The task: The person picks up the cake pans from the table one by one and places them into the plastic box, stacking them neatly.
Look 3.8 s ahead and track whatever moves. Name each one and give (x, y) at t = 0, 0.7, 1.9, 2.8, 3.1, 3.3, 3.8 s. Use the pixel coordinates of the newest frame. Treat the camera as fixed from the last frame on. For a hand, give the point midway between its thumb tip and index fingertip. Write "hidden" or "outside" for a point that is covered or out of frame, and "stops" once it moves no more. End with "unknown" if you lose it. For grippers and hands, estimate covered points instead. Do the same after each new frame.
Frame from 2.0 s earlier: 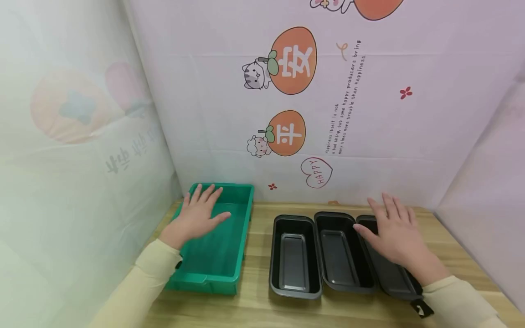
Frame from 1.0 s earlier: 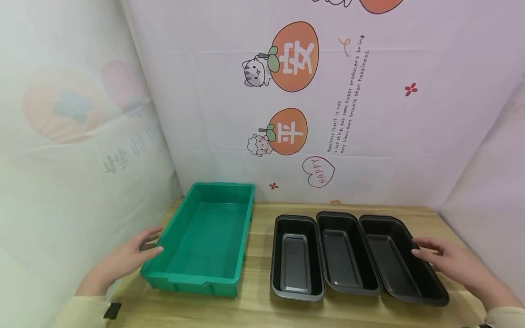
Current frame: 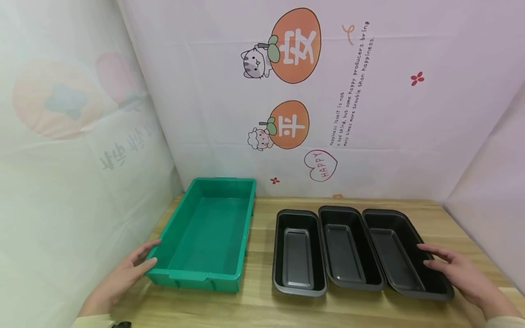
black rectangular cake pan: (404, 253) (408, 251) (388, 228) (316, 220) (297, 217) (289, 215) (267, 216)
right hand: (425, 253) (428, 252) (413, 227) (341, 220) (323, 217) (316, 215) (293, 216)

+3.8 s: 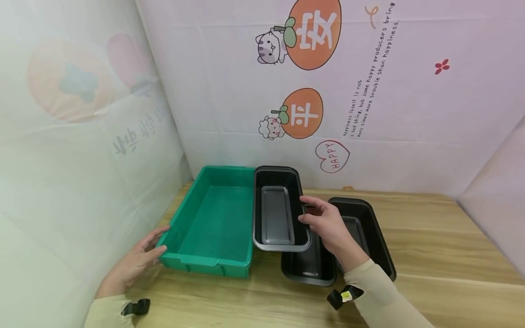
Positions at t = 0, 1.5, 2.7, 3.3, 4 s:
black rectangular cake pan: (281, 208) (220, 212) (213, 218) (212, 223) (214, 222)
right hand: (305, 208) (241, 208) (234, 209) (230, 217) (243, 210)

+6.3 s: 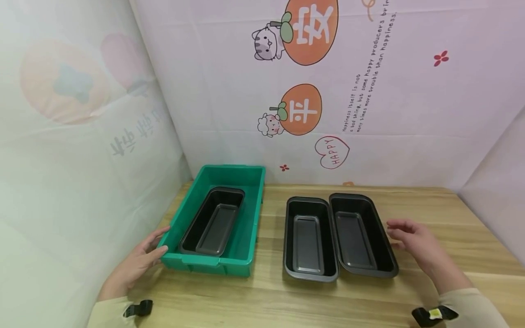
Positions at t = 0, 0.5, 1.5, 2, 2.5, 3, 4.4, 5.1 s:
black rectangular cake pan: (362, 234) (362, 234) (362, 233) (366, 225) (366, 216) (350, 209) (283, 196) (257, 199)
right hand: (391, 227) (389, 231) (386, 233) (391, 224) (393, 216) (377, 209) (312, 195) (287, 198)

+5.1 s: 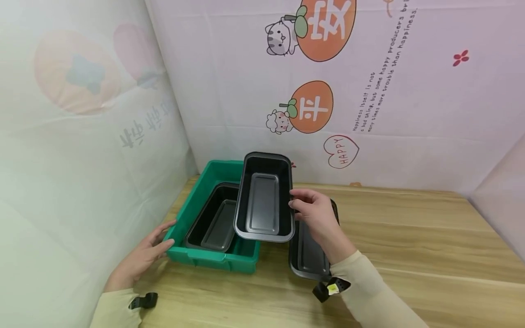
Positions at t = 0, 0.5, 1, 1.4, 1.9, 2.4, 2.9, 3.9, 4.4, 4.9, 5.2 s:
black rectangular cake pan: (266, 197) (248, 199) (232, 205) (225, 210) (220, 212) (217, 212) (217, 211) (217, 216) stops
right hand: (295, 197) (278, 202) (261, 204) (253, 208) (247, 210) (241, 209) (238, 207) (245, 207) (257, 205) (280, 206) (298, 208)

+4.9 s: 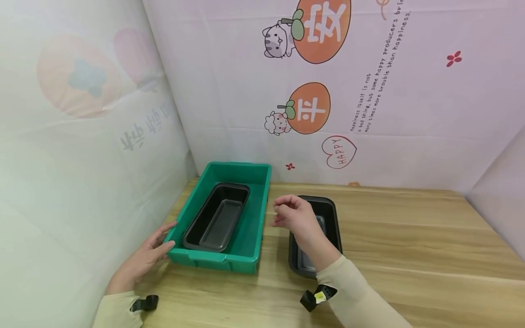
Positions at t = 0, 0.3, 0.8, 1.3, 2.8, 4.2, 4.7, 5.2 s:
black rectangular cake pan: (316, 236) (316, 236) (316, 236) (316, 236) (315, 237) (314, 226) (310, 219) (305, 218)
right hand: (279, 206) (296, 207) (328, 215) (347, 222) (342, 237) (344, 226) (342, 221) (337, 219)

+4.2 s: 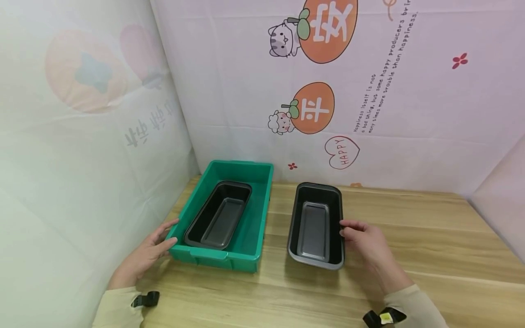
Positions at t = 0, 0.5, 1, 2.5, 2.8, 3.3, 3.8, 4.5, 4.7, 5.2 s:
black rectangular cake pan: (317, 225) (313, 219) (309, 217) (280, 214) (272, 213) (263, 208) (255, 206) (240, 204) (236, 206) (227, 209)
right hand: (347, 226) (344, 221) (339, 219) (310, 216) (303, 214) (292, 211) (285, 210) (269, 206) (264, 207) (252, 208)

